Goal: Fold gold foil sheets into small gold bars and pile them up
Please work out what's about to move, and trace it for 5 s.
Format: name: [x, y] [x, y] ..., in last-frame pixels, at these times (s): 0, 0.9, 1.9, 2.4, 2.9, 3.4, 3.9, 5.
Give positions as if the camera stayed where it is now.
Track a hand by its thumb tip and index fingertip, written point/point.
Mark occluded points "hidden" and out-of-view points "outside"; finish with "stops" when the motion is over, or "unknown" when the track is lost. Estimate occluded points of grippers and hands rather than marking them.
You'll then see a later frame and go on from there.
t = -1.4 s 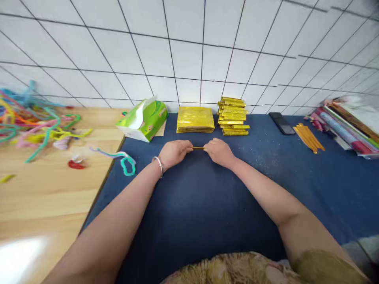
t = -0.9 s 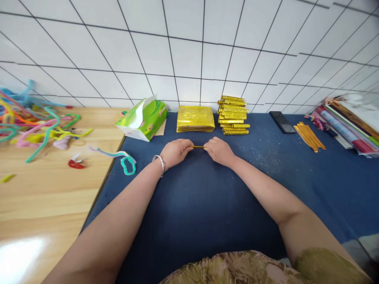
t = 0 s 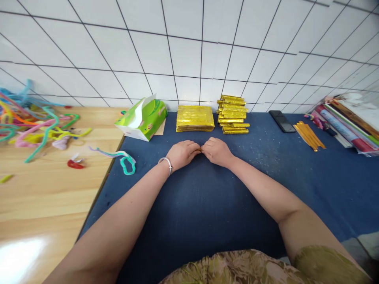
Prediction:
folded gold foil sheet: [200, 149] [200, 149] [200, 149] [200, 149] [200, 149] [198, 147] [198, 145] [197, 142]
left hand: [199, 152]/[199, 151] [199, 152]/[199, 152] [199, 151]/[200, 152] [199, 152]/[200, 152] [199, 152]/[199, 152] [195, 148]/[195, 147] [190, 146]/[190, 145] [186, 143]/[183, 143]
right hand: [203, 150]/[204, 152] [203, 151]/[204, 153] [204, 151]/[203, 152] [203, 151]/[204, 153] [202, 151]/[204, 152] [204, 149]/[203, 147] [206, 147]/[204, 145] [209, 142]/[209, 143]

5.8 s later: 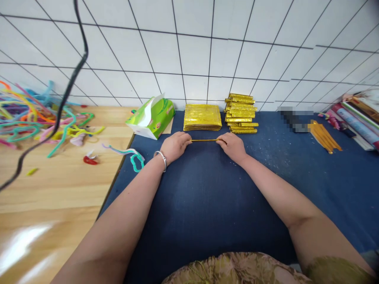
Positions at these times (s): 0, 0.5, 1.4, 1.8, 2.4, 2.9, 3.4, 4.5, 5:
folded gold foil sheet: [204, 140] [204, 142] [204, 142] [206, 144] [206, 143] [208, 148] [207, 147] [205, 145] [204, 143]
left hand: [191, 141]/[191, 142] [191, 142]/[189, 145] [192, 143]/[191, 143] [198, 146]/[198, 144] [198, 145]/[197, 145] [205, 149]/[204, 151] [203, 148]/[204, 147] [198, 146]/[197, 146] [195, 144]/[194, 145]
right hand: [218, 141]/[217, 141] [217, 144]/[218, 145] [217, 144]/[218, 145] [216, 145]/[217, 147] [213, 146]/[213, 138] [210, 148]/[210, 149] [212, 147]/[212, 147] [213, 147]/[213, 146] [215, 145]/[214, 143]

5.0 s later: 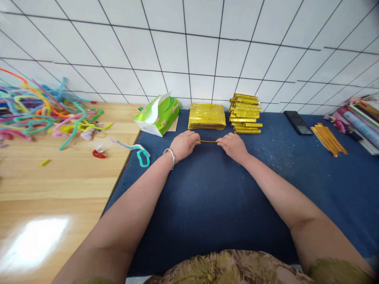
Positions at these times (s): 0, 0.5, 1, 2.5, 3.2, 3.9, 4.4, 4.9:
left hand: [199, 142]/[198, 143] [197, 140]/[196, 142] [196, 140]/[195, 141] [198, 141]/[197, 140] [207, 146]/[205, 147] [205, 144]/[203, 144] [198, 141]/[202, 140] [197, 140]/[198, 139]

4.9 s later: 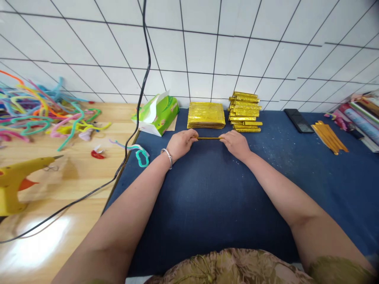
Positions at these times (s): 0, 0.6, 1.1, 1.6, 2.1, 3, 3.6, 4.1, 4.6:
left hand: [196, 139]/[197, 138] [195, 139]/[195, 137] [195, 139]/[195, 138] [210, 145]/[211, 143] [214, 146]/[210, 144] [212, 140]/[211, 145] [210, 141]/[210, 138] [211, 145]/[208, 134] [209, 143]/[207, 134]
right hand: [222, 140]/[220, 138] [220, 141]/[222, 142] [221, 140]/[221, 141] [223, 135]/[220, 133] [216, 140]/[212, 137] [214, 143]/[217, 137] stops

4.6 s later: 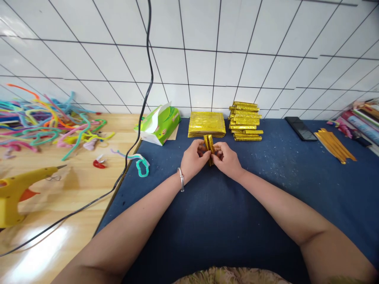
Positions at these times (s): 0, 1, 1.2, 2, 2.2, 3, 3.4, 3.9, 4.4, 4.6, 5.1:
left hand: [209, 152]/[206, 143] [208, 150]/[211, 139] [208, 150]/[211, 139] [203, 149]/[206, 134] [204, 149]/[207, 135] [203, 149]/[208, 136] [204, 150]/[209, 132] [205, 145]/[210, 133] [204, 144]/[206, 136] [204, 144]/[205, 139] [204, 143]/[203, 142]

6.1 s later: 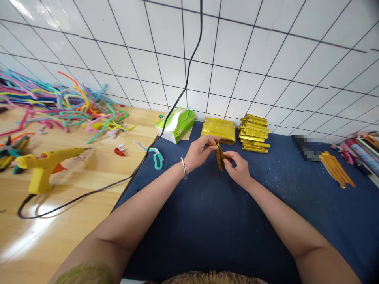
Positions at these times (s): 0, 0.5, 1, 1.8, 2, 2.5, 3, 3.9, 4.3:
folded gold foil sheet: [220, 156] [218, 149] [218, 145] [221, 147] [223, 149] stops
left hand: [216, 147]/[215, 147] [210, 140]/[206, 140] [206, 138]/[203, 138] [215, 150]/[215, 147] [216, 152]/[216, 149] [217, 153]/[217, 150] stops
right hand: [227, 161]/[223, 155] [228, 158]/[230, 149] [231, 155]/[231, 154] [236, 151]/[235, 149] stops

